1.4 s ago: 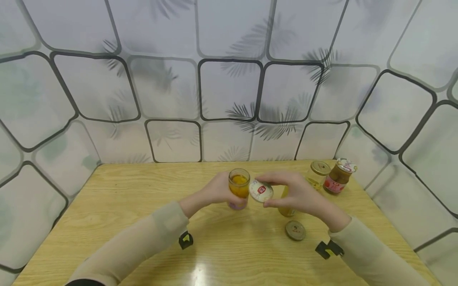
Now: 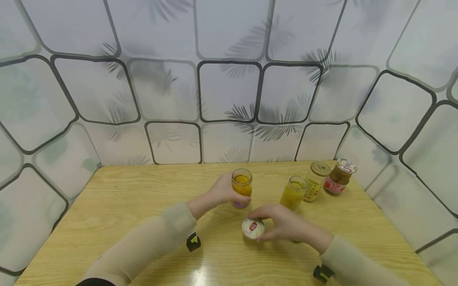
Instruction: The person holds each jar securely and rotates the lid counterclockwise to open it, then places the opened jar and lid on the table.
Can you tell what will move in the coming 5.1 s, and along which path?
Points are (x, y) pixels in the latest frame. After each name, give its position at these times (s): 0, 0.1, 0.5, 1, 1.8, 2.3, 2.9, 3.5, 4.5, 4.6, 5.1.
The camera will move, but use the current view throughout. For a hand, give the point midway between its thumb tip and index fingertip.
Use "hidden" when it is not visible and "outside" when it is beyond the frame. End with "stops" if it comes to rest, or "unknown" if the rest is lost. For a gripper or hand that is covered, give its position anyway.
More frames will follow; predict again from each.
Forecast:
orange jam jar with purple label: (242, 188) (243, 189) (245, 192) (245, 195) (245, 196) (245, 196) stops
white lid with red logo: (253, 227) (253, 230) (252, 237) (251, 239) stops
left hand: (248, 193) (249, 193) (251, 197) (250, 199) (251, 200) (251, 202) (254, 199) stops
right hand: (252, 229) (252, 231) (251, 238) stops

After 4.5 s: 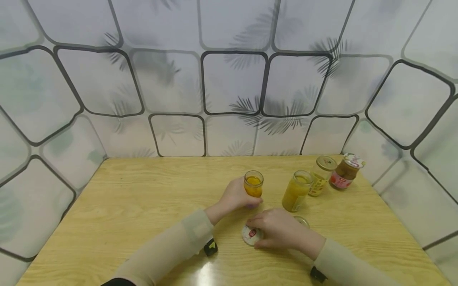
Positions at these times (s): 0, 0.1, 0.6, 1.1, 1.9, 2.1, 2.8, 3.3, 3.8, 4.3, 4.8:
right hand: (251, 235) (251, 235) (251, 234) (258, 218) (289, 186) (296, 176) (316, 160) (326, 161) (326, 165) (321, 174) (317, 178)

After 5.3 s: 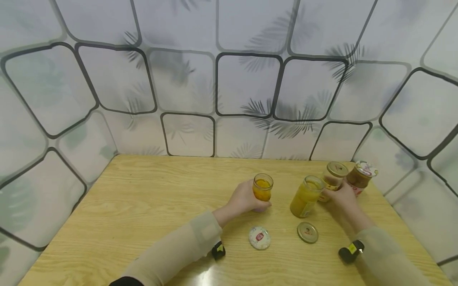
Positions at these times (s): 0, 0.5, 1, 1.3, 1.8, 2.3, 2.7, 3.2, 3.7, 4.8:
glass jar with yellow label: (330, 184) (331, 184) (331, 185) (332, 184) (341, 171) (353, 147) (346, 145) (325, 160) (304, 173) (276, 206)
gold metal lid: (338, 168) (338, 170) (337, 169) (337, 170) (348, 154) (361, 126) (351, 121) (326, 132) (303, 145) (274, 177)
left hand: (267, 197) (267, 197) (268, 196) (269, 196) (268, 195) (267, 197) (265, 195) (250, 190) (252, 157) (289, 178)
right hand: (320, 184) (318, 183) (317, 184) (318, 185) (321, 169) (327, 147) (314, 148) (295, 161) (276, 176) (255, 212)

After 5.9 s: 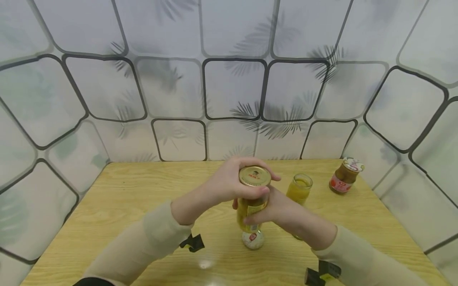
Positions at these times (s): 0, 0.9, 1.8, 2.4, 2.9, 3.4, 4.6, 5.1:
glass jar with yellow label: (253, 203) (254, 199) (250, 201) (247, 196) (245, 190) (240, 188) (223, 191) (218, 193)
gold metal lid: (255, 176) (256, 174) (250, 175) (234, 169) (215, 175) (205, 200) (203, 237) (203, 238)
left hand: (273, 183) (264, 173) (255, 177) (241, 169) (220, 176) (211, 200) (202, 243) (201, 245)
right hand: (238, 209) (241, 196) (237, 202) (232, 198) (231, 197) (226, 195) (213, 196) (209, 198)

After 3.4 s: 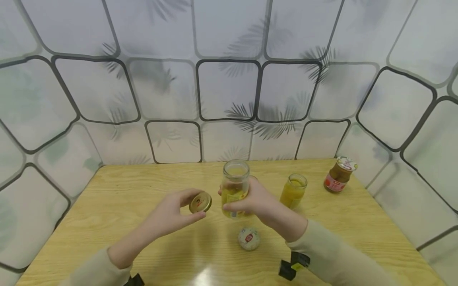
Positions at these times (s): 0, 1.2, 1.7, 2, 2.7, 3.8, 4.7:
glass jar with yellow label: (235, 189) (219, 192) (213, 195) (210, 198) (205, 197) stops
gold metal lid: (200, 203) (199, 240) stops
left hand: (206, 202) (197, 245) (197, 247) (197, 246) (198, 244) (195, 247) (195, 247)
right hand: (221, 197) (208, 198) (205, 200) (202, 202) (197, 199) stops

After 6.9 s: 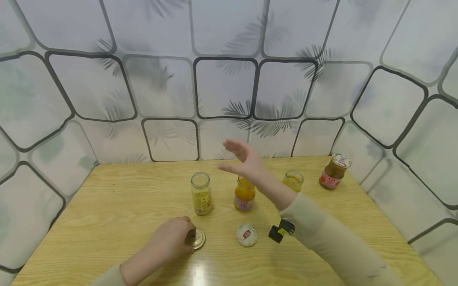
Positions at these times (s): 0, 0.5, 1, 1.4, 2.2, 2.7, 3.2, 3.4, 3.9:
right hand: (223, 152) (262, 132) (300, 129) (327, 129) (341, 148) (335, 163) (326, 167) (325, 167) (322, 171)

